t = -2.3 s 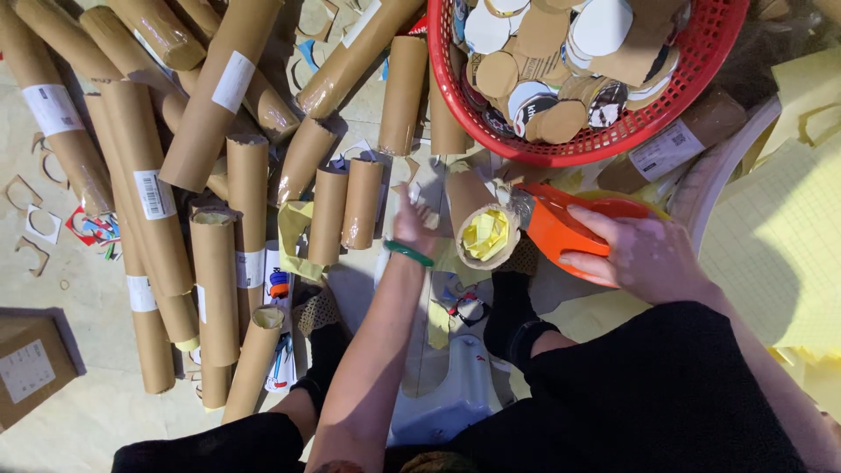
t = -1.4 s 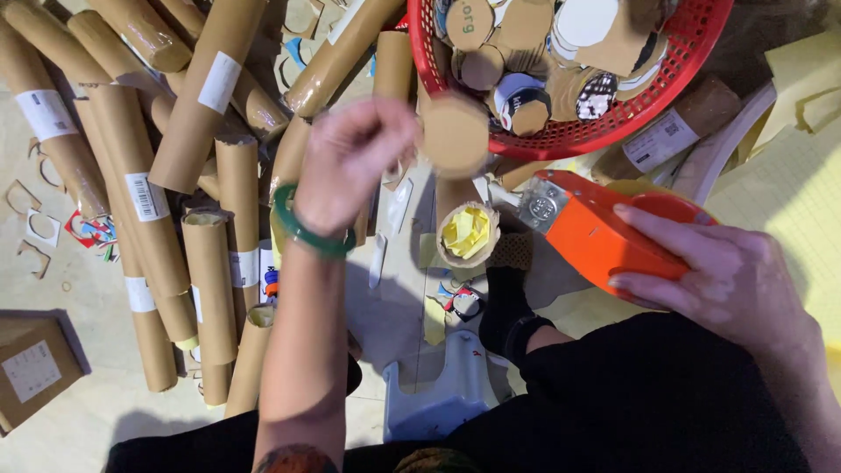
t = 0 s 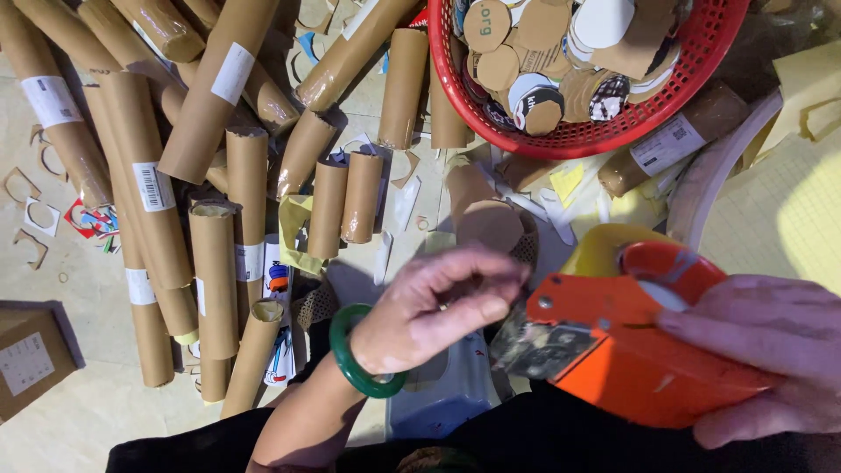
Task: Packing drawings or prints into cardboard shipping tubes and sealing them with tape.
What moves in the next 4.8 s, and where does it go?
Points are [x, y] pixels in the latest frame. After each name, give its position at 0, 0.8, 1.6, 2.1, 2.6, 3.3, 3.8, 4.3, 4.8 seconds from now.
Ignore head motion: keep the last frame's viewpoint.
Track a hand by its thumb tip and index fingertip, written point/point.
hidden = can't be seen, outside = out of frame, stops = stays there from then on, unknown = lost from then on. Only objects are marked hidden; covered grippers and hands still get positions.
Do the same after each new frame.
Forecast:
orange tape dispenser: [631, 335] [610, 249] [618, 251] [608, 249] [616, 223] [599, 312] [627, 275] [574, 310] [587, 228]
cardboard tube with white label: [478, 204] [478, 204] [483, 226] [482, 215] [471, 215] [429, 201] stops
plain cardboard disc: [489, 227] [489, 227] [492, 243] [487, 216] [475, 222] [424, 215] stops
left hand: [494, 303]/[507, 263] [440, 211]/[423, 186] [506, 289]/[502, 195] [505, 265]/[462, 175] [503, 239]/[467, 181] [416, 266]/[405, 169] [392, 240]/[395, 162] [434, 283]/[438, 279] [389, 178]/[391, 173]
right hand: [724, 428]/[675, 312] [646, 310]/[627, 235] [664, 310]/[634, 229] [643, 308]/[624, 248] [598, 290]/[601, 211] [665, 390]/[635, 270] [699, 357]/[682, 233] [634, 398]/[607, 282] [634, 276]/[620, 221]

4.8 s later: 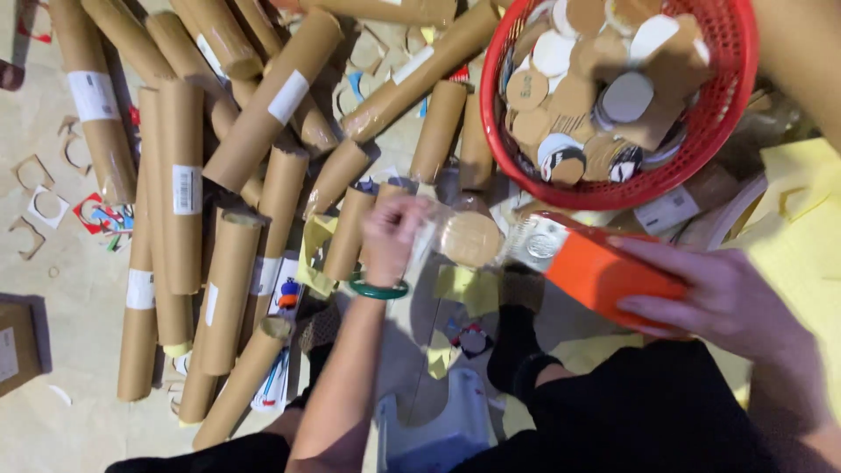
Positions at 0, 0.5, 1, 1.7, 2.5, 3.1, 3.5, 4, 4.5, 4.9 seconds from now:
orange tape dispenser: [598, 269] [573, 270] [593, 269] [542, 254] [511, 244] [495, 245] [546, 252] [564, 253] stops
cardboard tube with white label: [469, 230] [480, 234] [463, 223] [466, 277] [452, 282] [444, 278] [437, 295] [481, 255] [337, 140] [199, 44]
plain cardboard disc: [469, 239] [484, 234] [464, 214] hidden hidden hidden hidden [478, 256] hidden hidden
left hand: [419, 204]/[420, 200] [521, 224]/[484, 199] [504, 217]/[455, 184] [472, 234]/[450, 205] [437, 215]/[433, 211] [461, 247]/[431, 224] [437, 252]/[441, 239] [491, 304]/[489, 218] [230, 196]/[227, 160] [252, 168]/[207, 169]
right hand: [639, 317]/[627, 266] [608, 325]/[587, 305] [590, 316]/[603, 251] [568, 285]/[556, 259] [505, 255]/[512, 223] [498, 260]/[502, 226] [574, 285]/[551, 265] [556, 291]/[556, 236] [589, 294]/[568, 276] [605, 299]/[579, 286]

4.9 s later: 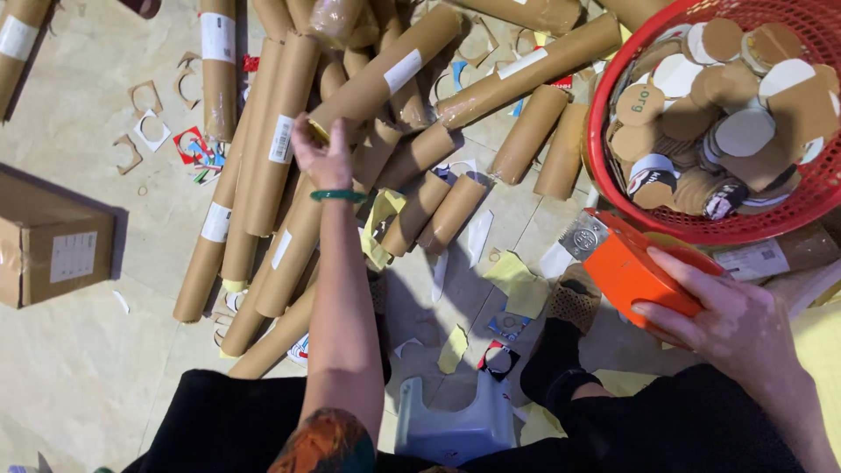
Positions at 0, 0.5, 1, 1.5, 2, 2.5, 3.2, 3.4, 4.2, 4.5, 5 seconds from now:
orange tape dispenser: [633, 269] [667, 263] [681, 265] [679, 278] [707, 279] [707, 280] [698, 284] [694, 289] [667, 265] [656, 256] [648, 262]
cardboard tube with white label: [385, 74] [527, 199] [552, 214] [570, 202] [570, 202] [570, 202] [570, 202] [570, 202] [570, 202] [570, 202] [533, 228]
cardboard disc printed .org: [639, 104] [639, 104] [639, 104] [639, 104] [639, 104] [639, 127] [569, 206] [561, 208] [552, 214] [552, 214] [531, 206]
left hand: [339, 123]/[299, 114] [519, 231]/[513, 171] [548, 243]/[572, 179] [582, 164]/[599, 123] [605, 122]/[614, 111] [615, 118]/[630, 109] [533, 201]/[532, 195] [533, 200]/[524, 192] [478, 168]/[480, 177] [513, 200]/[504, 190] [585, 233]/[528, 174]
right hand: [663, 323]/[640, 303] [687, 315]/[670, 298] [697, 321]/[682, 306] [689, 336]/[703, 292] [701, 331]/[743, 267] [706, 334]/[746, 271] [708, 340]/[746, 269] [713, 352]/[747, 277] unknown

